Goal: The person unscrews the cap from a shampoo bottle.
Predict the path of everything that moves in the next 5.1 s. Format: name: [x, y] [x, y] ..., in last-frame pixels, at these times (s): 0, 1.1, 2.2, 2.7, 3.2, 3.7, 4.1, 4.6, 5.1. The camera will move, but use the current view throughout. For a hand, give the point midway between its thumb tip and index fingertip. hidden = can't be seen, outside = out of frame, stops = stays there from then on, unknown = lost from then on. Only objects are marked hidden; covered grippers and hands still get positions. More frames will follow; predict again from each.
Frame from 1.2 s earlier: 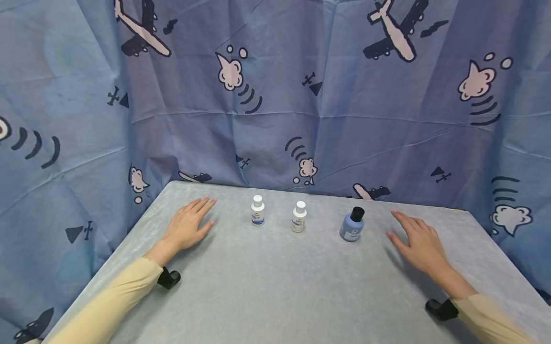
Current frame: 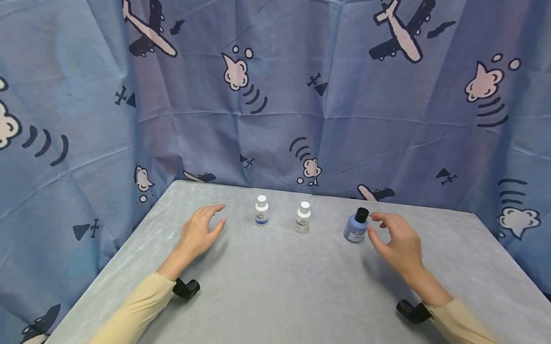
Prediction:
left hand: [236, 212] [254, 211] [261, 207] [267, 207] [271, 208] stops
right hand: [379, 221] [324, 220] [293, 212] [285, 207] [281, 201] [278, 198] [275, 198] stops

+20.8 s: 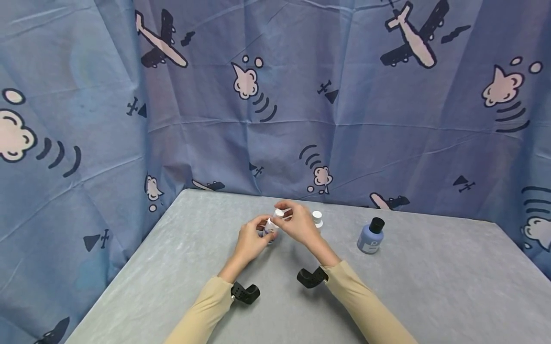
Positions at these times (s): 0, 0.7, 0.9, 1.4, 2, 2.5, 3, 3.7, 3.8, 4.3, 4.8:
white screw cap: [279, 213] [279, 215] [279, 215] [282, 215] [282, 216] [283, 216] [283, 221] [283, 228] stops
left hand: [284, 225] [284, 225] [283, 224] [282, 221] [281, 218] [279, 217] [277, 218] [275, 219] [275, 219] [273, 221] [275, 224]
right hand: [282, 212] [284, 215] [285, 216] [287, 214] [290, 215] [290, 216] [290, 220] [292, 227] stops

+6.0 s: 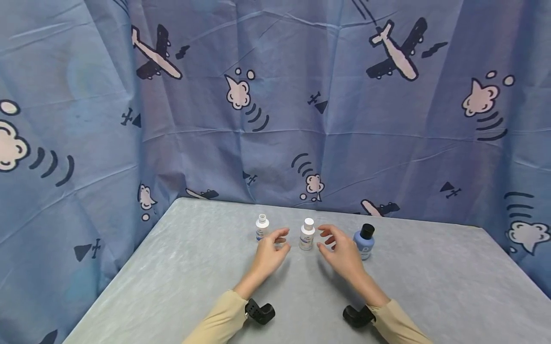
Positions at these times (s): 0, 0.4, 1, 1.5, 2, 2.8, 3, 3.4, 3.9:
left hand: [298, 236] [308, 234] [316, 232] stops
right hand: [327, 236] [330, 232] [329, 227] [329, 226] [329, 227] [329, 223] [329, 222] [325, 221] [319, 222]

